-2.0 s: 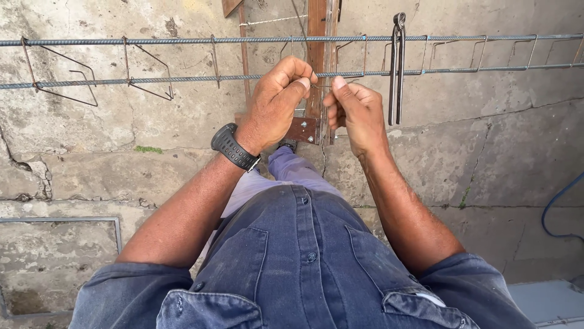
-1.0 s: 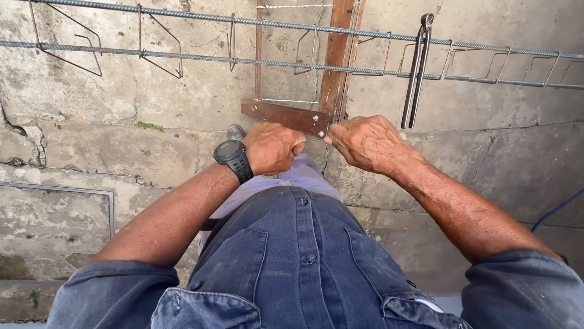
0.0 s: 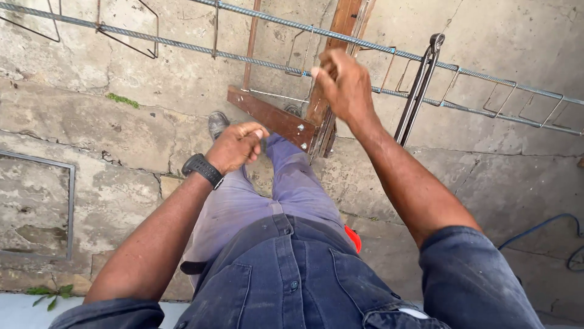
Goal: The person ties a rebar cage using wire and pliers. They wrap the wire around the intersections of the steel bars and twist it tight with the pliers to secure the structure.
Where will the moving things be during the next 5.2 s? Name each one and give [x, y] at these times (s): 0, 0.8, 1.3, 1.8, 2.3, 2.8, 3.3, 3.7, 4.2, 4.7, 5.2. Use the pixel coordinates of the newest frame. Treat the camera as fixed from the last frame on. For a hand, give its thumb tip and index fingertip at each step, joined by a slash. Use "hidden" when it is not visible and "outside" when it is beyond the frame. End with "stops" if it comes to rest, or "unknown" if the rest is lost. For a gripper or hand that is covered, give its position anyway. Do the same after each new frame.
thin tie wire: [306, 84] [308, 74] [309, 72] [308, 76] [309, 78] [310, 76] [307, 75] [306, 77] [299, 80] [301, 74] [303, 76]
left hand: [260, 133]/[268, 139] [300, 83]/[304, 78] [306, 79]/[304, 89] [305, 82]/[301, 86] [306, 84]/[299, 87] [308, 82]/[298, 87] [309, 82]/[298, 88] [308, 82]/[295, 89] [298, 94]/[294, 75] [305, 93]/[298, 85] [303, 90]/[295, 90]
right hand: [318, 68]/[322, 64] [310, 56]/[314, 57] [310, 55]/[318, 53] [319, 64]/[310, 73] [312, 85]/[320, 75] [317, 80]/[306, 55] [320, 81]/[307, 75] [307, 73]/[315, 66] [303, 75]/[313, 79] [303, 73]/[310, 77] [308, 74]/[312, 76]

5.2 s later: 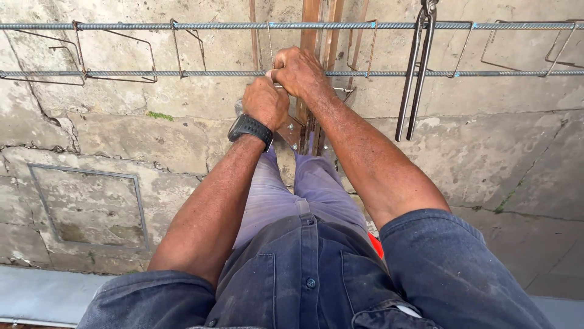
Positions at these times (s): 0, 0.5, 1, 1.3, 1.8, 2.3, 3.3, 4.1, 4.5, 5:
long steel tying pliers: [417, 68] [417, 68] [417, 68] [417, 64] [376, 137] [288, 155] [277, 130] [277, 130] [259, 144] [259, 142]
thin tie wire: [272, 78] [270, 82] [276, 84] [274, 89] [272, 100] [270, 109] hidden hidden hidden hidden
left hand: [276, 92]/[270, 92] [266, 97]/[274, 87] [270, 98]/[279, 83] [268, 100]/[275, 90] [272, 99]/[277, 92] [270, 90]/[272, 96] [306, 119]/[284, 118] [307, 129]/[288, 125] [291, 128]/[277, 129] [288, 124]/[281, 125]
right hand: [274, 76]/[279, 77] [269, 76]/[281, 78] [287, 73]/[298, 52] [393, 125]/[417, 99] [344, 173]/[339, 176] [284, 179]/[284, 160] [266, 173]/[272, 166] [267, 170]/[270, 173] [246, 186]/[246, 181] [236, 178]/[245, 181]

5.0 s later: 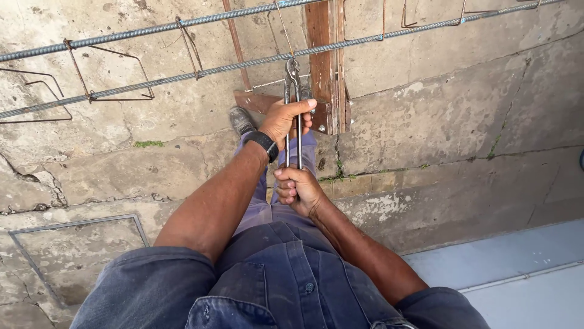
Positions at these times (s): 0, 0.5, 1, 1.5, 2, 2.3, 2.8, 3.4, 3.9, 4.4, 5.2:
long steel tying pliers: [293, 128] [300, 132] [307, 147] [306, 134] [302, 90] [304, 92] [411, 20] [408, 26] [414, 14] stops
thin tie wire: hidden hidden [292, 116] [286, 107] [246, 127] [253, 121] [267, 57] [291, 36] [328, 64] [323, 48] [325, 69]
left hand: [317, 103]/[307, 107] [320, 105]/[308, 111] [302, 99]/[311, 108] [287, 88]/[288, 91] [241, 113]/[243, 119] [250, 111]/[252, 115] [271, 59]/[276, 59] [290, 38]/[300, 41] [329, 62]/[329, 50] [305, 26]/[305, 33] [322, 74]/[322, 58]
right hand: [275, 173]/[283, 174] [285, 176]/[290, 173] [317, 180]/[312, 165] [319, 184]/[308, 161] [310, 119]/[304, 119] [311, 119]/[305, 119] [404, 73]/[421, 46] [395, 64]/[427, 46] [331, 67]/[322, 61] [335, 53]/[325, 59] [329, 75]/[324, 80]

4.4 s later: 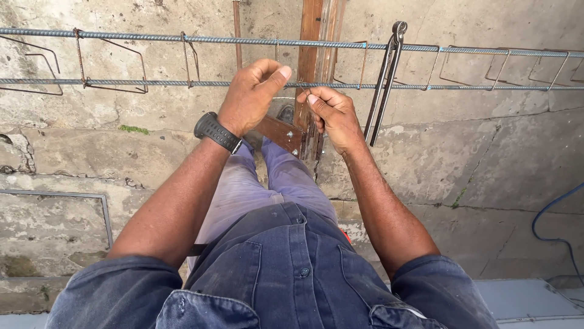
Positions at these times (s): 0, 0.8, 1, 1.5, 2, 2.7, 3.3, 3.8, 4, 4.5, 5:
thin tie wire: [301, 90] [299, 107] [299, 111] [304, 121] [301, 125] [299, 123] [307, 124] [322, 108] [319, 110] [321, 112] [327, 114]
left hand: [287, 71]/[287, 75] [296, 111]/[299, 98] [305, 128]/[303, 110] [297, 125]/[302, 124] [290, 140]/[299, 132] [292, 126]/[285, 101] [290, 136]/[303, 117] [303, 116]/[308, 120] [304, 120]/[309, 122] [298, 120]/[305, 114] [300, 99]/[304, 97]
right hand: [310, 96]/[302, 98] [302, 113]/[297, 116] [306, 111]/[304, 114] [307, 117]/[308, 121] [310, 118]/[314, 125] [308, 116]/[311, 127] [317, 115]/[318, 126] [330, 105]/[326, 113] [325, 107]/[323, 112] [326, 108]/[324, 113] [332, 116]/[335, 122]

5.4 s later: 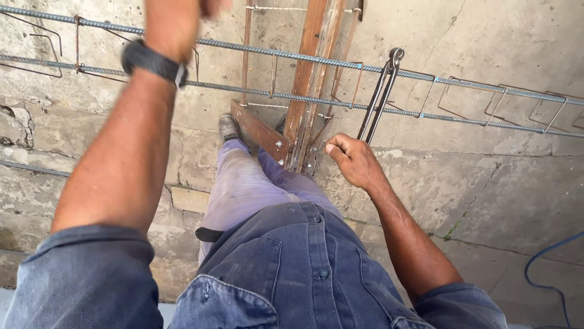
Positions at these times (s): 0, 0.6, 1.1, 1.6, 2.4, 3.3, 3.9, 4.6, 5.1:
thin tie wire: [324, 145] [295, 117] [294, 125] [284, 109] [264, 18] [273, 43] [273, 48] [275, 56] [277, 60]
left hand: outside [287, 114]/[285, 131] [286, 120]/[283, 133] [273, 104]/[261, 122] [221, 65]/[224, 80] [275, 59]/[270, 67] [275, 60]/[270, 68] [277, 63]/[270, 70] [274, 74]/[273, 72]
right hand: [329, 147]/[333, 156] [301, 109]/[299, 117] [303, 119]/[303, 130] [296, 103]/[295, 115] [269, 12]/[272, 18] [275, 22]/[279, 20] [273, 37]/[274, 38] [277, 62]/[284, 47] [280, 64]/[282, 44]

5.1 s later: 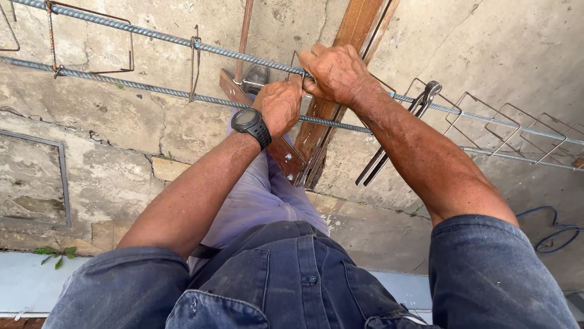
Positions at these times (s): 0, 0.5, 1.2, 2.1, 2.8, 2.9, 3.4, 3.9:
thin tie wire: [303, 80] [304, 81] hidden [297, 67] [304, 67] [303, 66] [307, 70] [302, 72]
left hand: [297, 94]/[295, 91] [301, 96]/[298, 91] [309, 81]/[314, 80] [272, 56]/[271, 62] [288, 32]/[260, 15] [293, 52]/[288, 30] [305, 79]/[300, 69] [295, 67]/[299, 73]
right hand: [306, 85]/[311, 63] [307, 84]/[310, 76] [304, 65]/[312, 69] [314, 55]/[313, 63] [314, 54]/[313, 63] [313, 55]/[313, 64] [318, 66]/[314, 62] [321, 104]/[304, 78]

